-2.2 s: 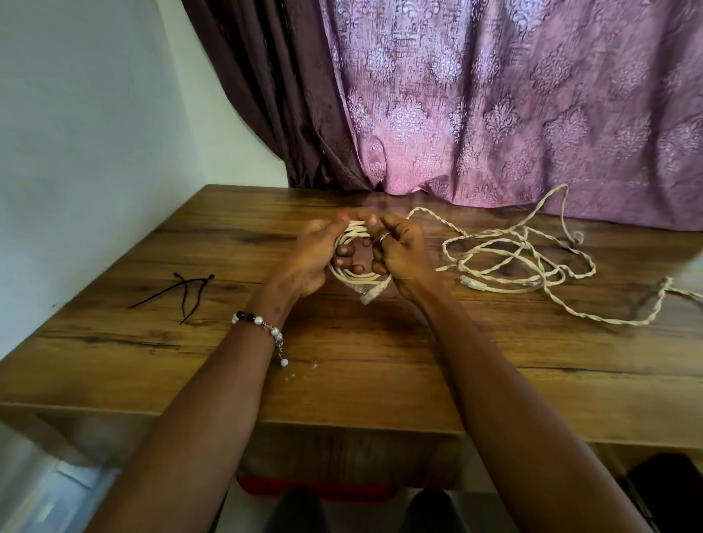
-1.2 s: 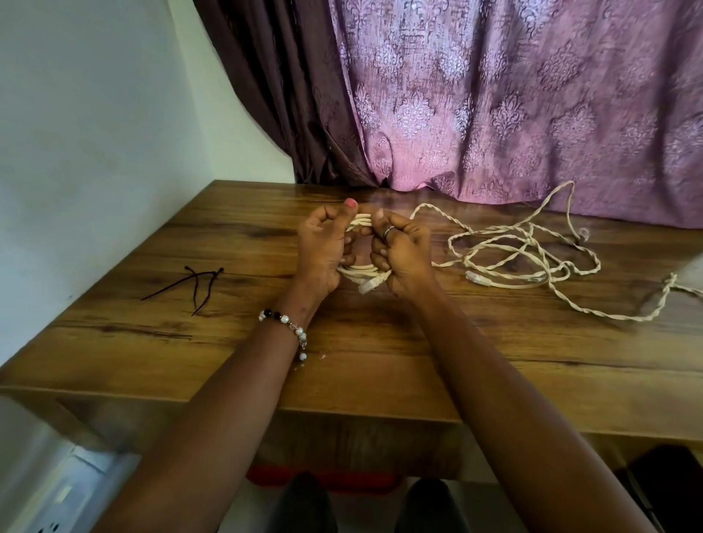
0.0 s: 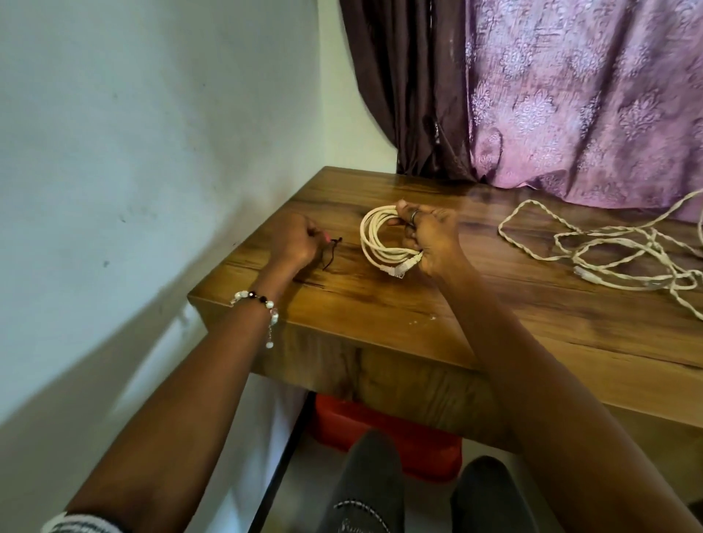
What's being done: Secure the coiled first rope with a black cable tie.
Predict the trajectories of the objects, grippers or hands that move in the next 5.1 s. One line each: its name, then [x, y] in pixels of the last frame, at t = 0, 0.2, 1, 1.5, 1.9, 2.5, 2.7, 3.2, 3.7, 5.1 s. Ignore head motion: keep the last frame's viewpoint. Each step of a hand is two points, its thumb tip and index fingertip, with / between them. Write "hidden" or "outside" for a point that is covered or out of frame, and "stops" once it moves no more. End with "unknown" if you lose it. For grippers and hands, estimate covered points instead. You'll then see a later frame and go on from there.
coiled white cable: [390, 238] [391, 238] [427, 222] [482, 219] [478, 221] [482, 229] [480, 227] [481, 230] [484, 234] [489, 233]
black cable tie: [323, 242] [337, 232] [400, 185] [431, 198] [453, 208] [485, 221] [489, 218] [486, 223] hidden [496, 223]
left hand: [329, 232]/[325, 237] [346, 242]/[328, 241] [398, 188]/[392, 205] [483, 211]/[466, 202] [478, 208]/[459, 202] [490, 225]/[469, 205] [489, 223]/[464, 205] [485, 232]/[462, 210] [480, 213]/[470, 198] [501, 230]/[484, 202]
right hand: [399, 207]/[393, 210] [400, 210]/[398, 217] [440, 191]/[433, 196] [491, 189]/[482, 195] [500, 185]/[498, 210] [501, 206]/[495, 201] [501, 204]/[495, 199] [499, 203]/[494, 205] [497, 206]/[490, 210] [509, 214]/[507, 212]

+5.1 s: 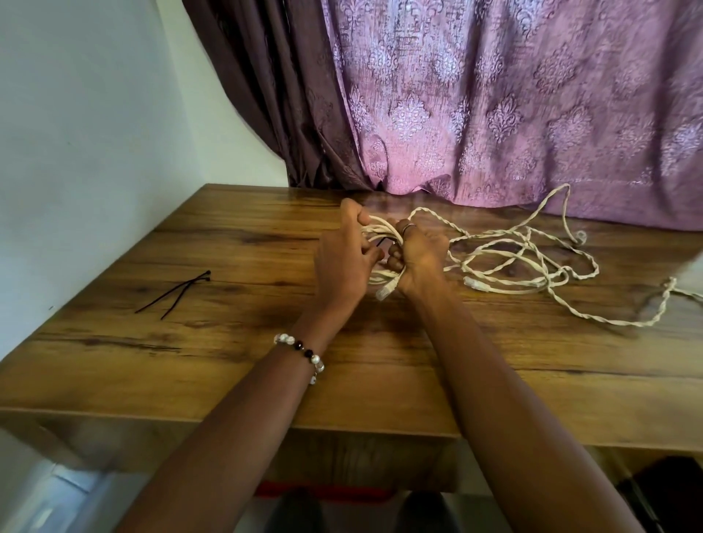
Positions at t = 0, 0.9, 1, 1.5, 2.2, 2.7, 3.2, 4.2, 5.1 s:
coiled white cable: [378, 252] [374, 249] [372, 249] [374, 251] [388, 247] [381, 256] [377, 260] [365, 275] [362, 268]
black cable tie: [380, 243] [375, 244] [374, 245] [374, 253] [373, 257] [372, 259] [367, 251] [393, 218] [385, 209]
left hand: [386, 250]/[363, 221] [375, 251]/[375, 257] [376, 255]/[373, 260] [375, 255]/[377, 261] [383, 244]/[381, 241] [388, 219]/[369, 191] [377, 214]/[377, 226] [375, 231]/[377, 229] [370, 223]/[370, 226]
right hand: [394, 229]/[392, 228] [403, 227]/[397, 225] [400, 227]/[392, 222] [395, 221]/[388, 213] [409, 222]/[398, 217] [395, 226]/[382, 226] [389, 223]/[379, 225] [417, 198]/[411, 187] [386, 213]/[381, 210]

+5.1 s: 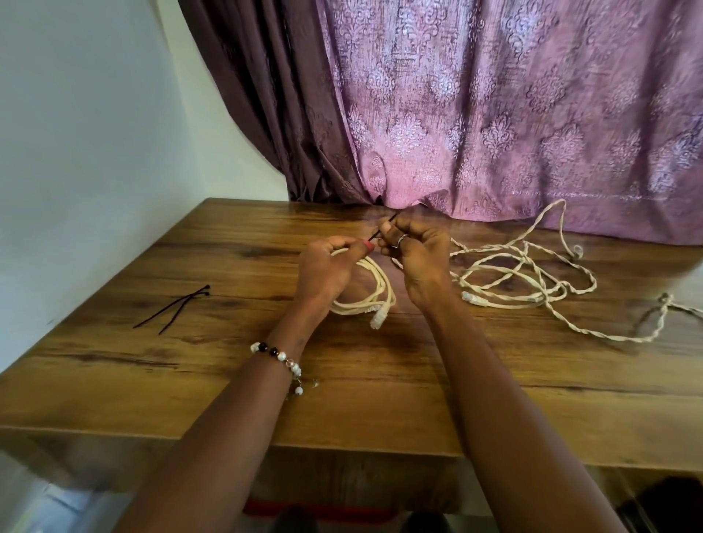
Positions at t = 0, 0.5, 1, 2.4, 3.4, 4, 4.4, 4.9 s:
coiled white cable: [361, 284] [356, 283] [357, 283] [356, 283] [358, 270] [362, 270] [368, 273] [379, 277]
black cable tie: [383, 225] [384, 227] [387, 230] [393, 229] [366, 242] [370, 248] [369, 260] [379, 253]
left hand: [369, 239]/[369, 241] [366, 241]/[363, 245] [368, 243]/[365, 245] [339, 224]/[337, 265] [335, 222]/[335, 262] [353, 227]/[343, 256] [351, 222]/[357, 222] [387, 247]/[387, 235]
right hand: [384, 229]/[380, 226] [384, 225]/[387, 223] [387, 231]/[388, 229] [405, 220]/[401, 223] [375, 232]/[370, 239] [374, 245]/[367, 247] [364, 250]/[365, 255] [378, 246]/[376, 249]

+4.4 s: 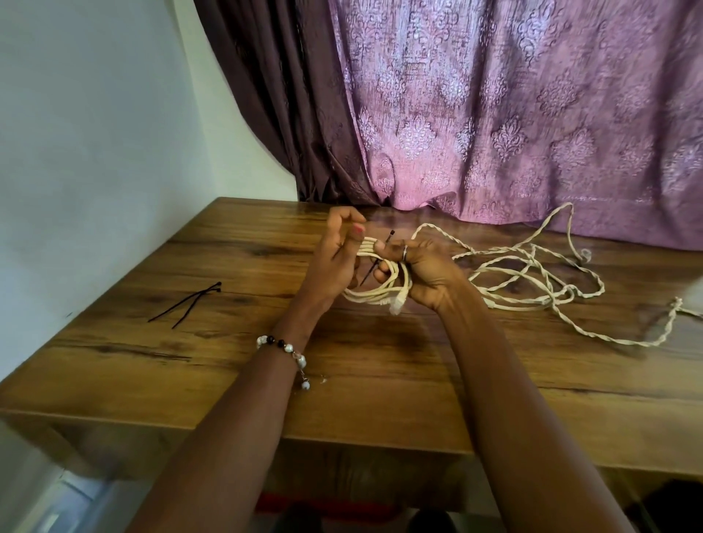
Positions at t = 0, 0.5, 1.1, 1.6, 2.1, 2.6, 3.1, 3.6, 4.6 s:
coiled white cable: [376, 273] [387, 276] [378, 279] [374, 280] [371, 275] [369, 278] [370, 282] [375, 286] [372, 293]
black cable tie: [377, 259] [387, 253] [385, 242] [370, 241] [367, 243] [369, 245] [370, 249] [377, 253] [372, 269]
left hand: [361, 222]/[366, 222] [395, 247]/[396, 235] [387, 247]/[385, 238] [371, 236]/[377, 244] [363, 244]/[366, 255] [362, 246]/[359, 258] [366, 248]/[363, 262] [381, 248]/[380, 257] [381, 254]/[377, 253]
right hand: [373, 250]/[373, 255] [386, 246]/[385, 249] [387, 255]/[376, 241] [380, 241]/[375, 239] [378, 237]/[369, 234] [375, 243]/[367, 237] [374, 247]/[367, 240] [379, 246]/[373, 240] [379, 261]/[379, 254]

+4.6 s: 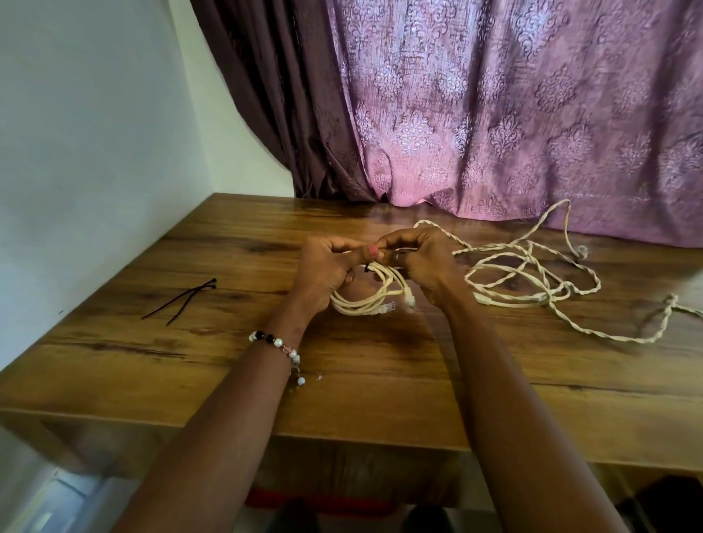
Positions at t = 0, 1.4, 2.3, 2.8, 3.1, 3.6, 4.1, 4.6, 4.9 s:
coiled white cable: [368, 289] [364, 282] [369, 288] [379, 288] [367, 276] [361, 268] [355, 261] [355, 263] [365, 271]
black cable tie: [368, 265] [378, 258] [382, 246] [387, 252] [376, 238] [358, 224] [343, 223] [348, 224] [360, 229]
left hand: [377, 250]/[373, 249] [386, 255]/[378, 251] [383, 255]/[381, 256] [389, 251]/[381, 258] [375, 242]/[371, 247] [362, 228]/[364, 237] [352, 224]/[352, 233] [354, 224]/[352, 232] [365, 237]/[361, 241]
right hand: [376, 257]/[375, 250] [385, 244]/[381, 253] [392, 236]/[390, 234] [401, 234]/[406, 232] [381, 225]/[377, 227] [373, 235]/[358, 242] [378, 229]/[364, 241] [380, 253]/[374, 252] [382, 230]/[371, 227]

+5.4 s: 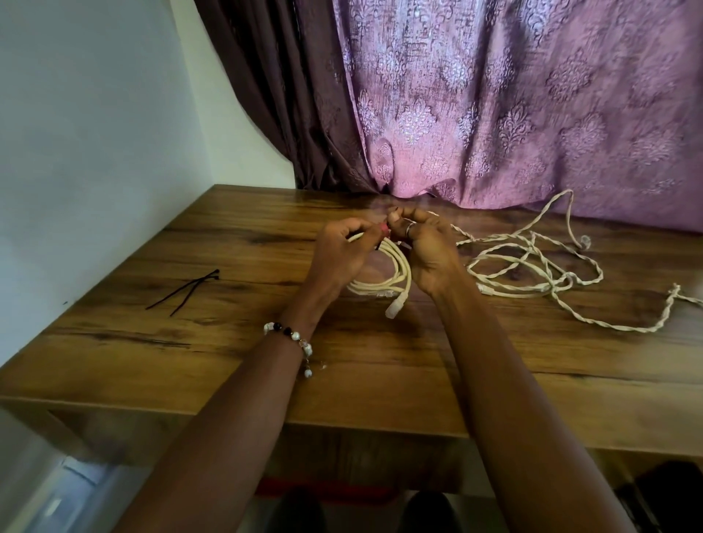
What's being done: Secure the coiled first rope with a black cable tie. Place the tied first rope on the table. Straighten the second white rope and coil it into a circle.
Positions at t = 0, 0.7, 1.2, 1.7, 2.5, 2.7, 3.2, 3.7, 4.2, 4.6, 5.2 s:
coiled white cable: [379, 268] [387, 274] [375, 265] [403, 258] outside outside outside outside stops
black cable tie: [381, 238] [396, 235] [367, 232] [413, 225] outside outside outside outside outside outside hidden
long twisted white cable: [528, 263] [528, 263] [528, 263] [528, 263] [528, 263] [528, 263] [528, 263] [528, 263] [572, 269] [491, 241] [472, 220]
left hand: [381, 229]/[384, 236] [391, 234]/[385, 244] [367, 227]/[366, 232] [398, 257]/[396, 259] outside outside outside [696, 345]/[649, 308] [610, 269]/[595, 262] [471, 237]/[478, 229] [480, 113]/[486, 101]
right hand: [384, 220]/[387, 216] [399, 225]/[399, 221] [393, 225]/[389, 227] [421, 230]/[412, 240] outside outside outside outside [634, 280]/[628, 265] [586, 182]/[571, 181] [483, 170]/[484, 163]

